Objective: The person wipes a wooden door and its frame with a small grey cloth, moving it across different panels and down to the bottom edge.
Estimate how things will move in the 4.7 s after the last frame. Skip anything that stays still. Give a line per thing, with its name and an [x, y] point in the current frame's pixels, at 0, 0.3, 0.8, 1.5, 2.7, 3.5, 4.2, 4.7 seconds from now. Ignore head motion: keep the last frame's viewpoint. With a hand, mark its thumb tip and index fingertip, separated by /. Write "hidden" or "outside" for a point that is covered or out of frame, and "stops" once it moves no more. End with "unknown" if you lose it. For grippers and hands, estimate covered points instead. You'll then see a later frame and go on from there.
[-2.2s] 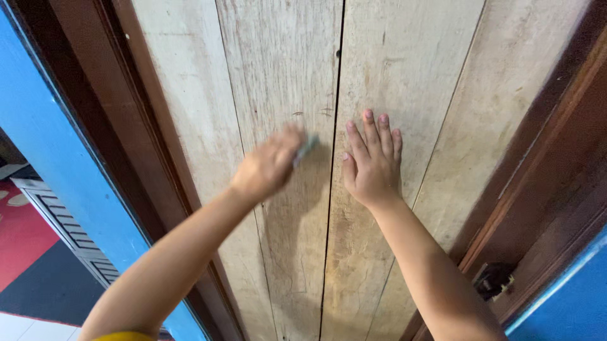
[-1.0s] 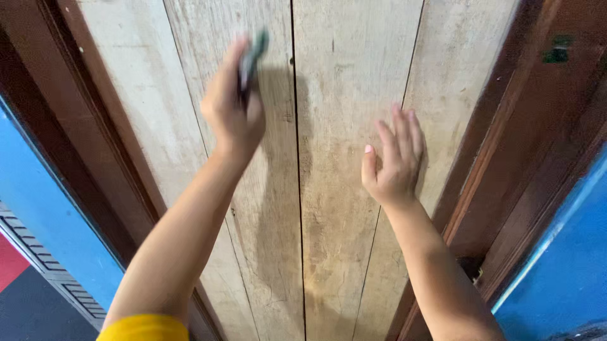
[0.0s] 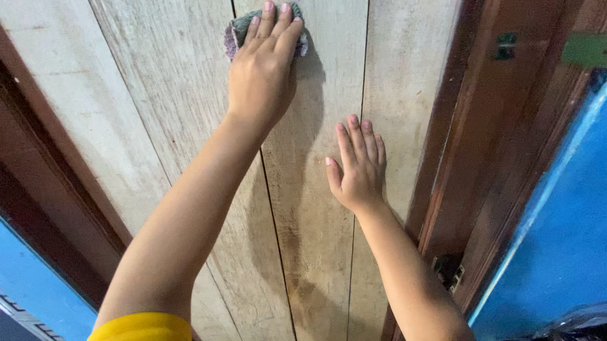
small grey cloth: [265, 33] [304, 78] [308, 99] [364, 204] [388, 286] [391, 293] [392, 275] [414, 231]
left hand: [283, 44]/[294, 18] [320, 91]/[335, 69] [321, 116]/[338, 96] [361, 210]/[372, 194] [386, 291]/[393, 274] [386, 299]/[395, 284] [387, 281]/[396, 265] [412, 232]/[410, 220]
right hand: [331, 157]/[342, 124] [330, 157]/[341, 125] [331, 157]/[342, 129] [392, 241]/[404, 225] [435, 265]/[423, 267] [431, 259]/[429, 261] [429, 275]/[423, 277] [427, 242]/[429, 235]

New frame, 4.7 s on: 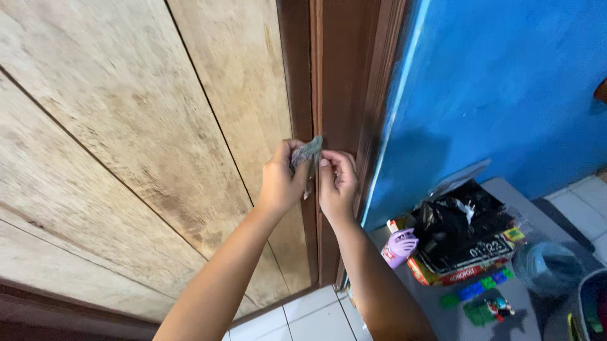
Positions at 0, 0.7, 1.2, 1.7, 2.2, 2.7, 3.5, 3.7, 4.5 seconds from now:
small grey cloth: [307, 156] outside [334, 117] outside [327, 146] [346, 44] [298, 118] [263, 118] [309, 107]
left hand: [305, 158]/[301, 146] [309, 104]/[309, 77] [296, 118]/[297, 101] [289, 122]/[291, 110] [298, 130]/[301, 119] [289, 131]/[292, 121] [293, 128]/[289, 124] [258, 121]/[259, 119] [194, 158]/[198, 135]
right hand: [324, 163]/[325, 155] outside [336, 130]/[333, 109] [350, 14]/outside [331, 154]/[321, 139] [342, 59]/[334, 30] [308, 117]/[316, 100] [279, 149]/[291, 103] [311, 106]/[324, 95]

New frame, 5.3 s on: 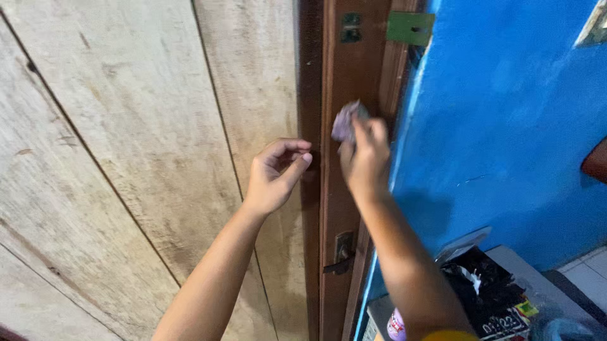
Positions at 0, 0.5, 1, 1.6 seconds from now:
small grey cloth: [349, 122] [332, 101] [331, 167] [347, 177]
left hand: [306, 157]/[307, 147] [301, 165]/[301, 151] [287, 179]/[286, 163] [309, 206]/[312, 198]
right hand: [352, 138]/[354, 114] [344, 116]/[340, 90] [333, 178]/[322, 165] [352, 193]/[344, 177]

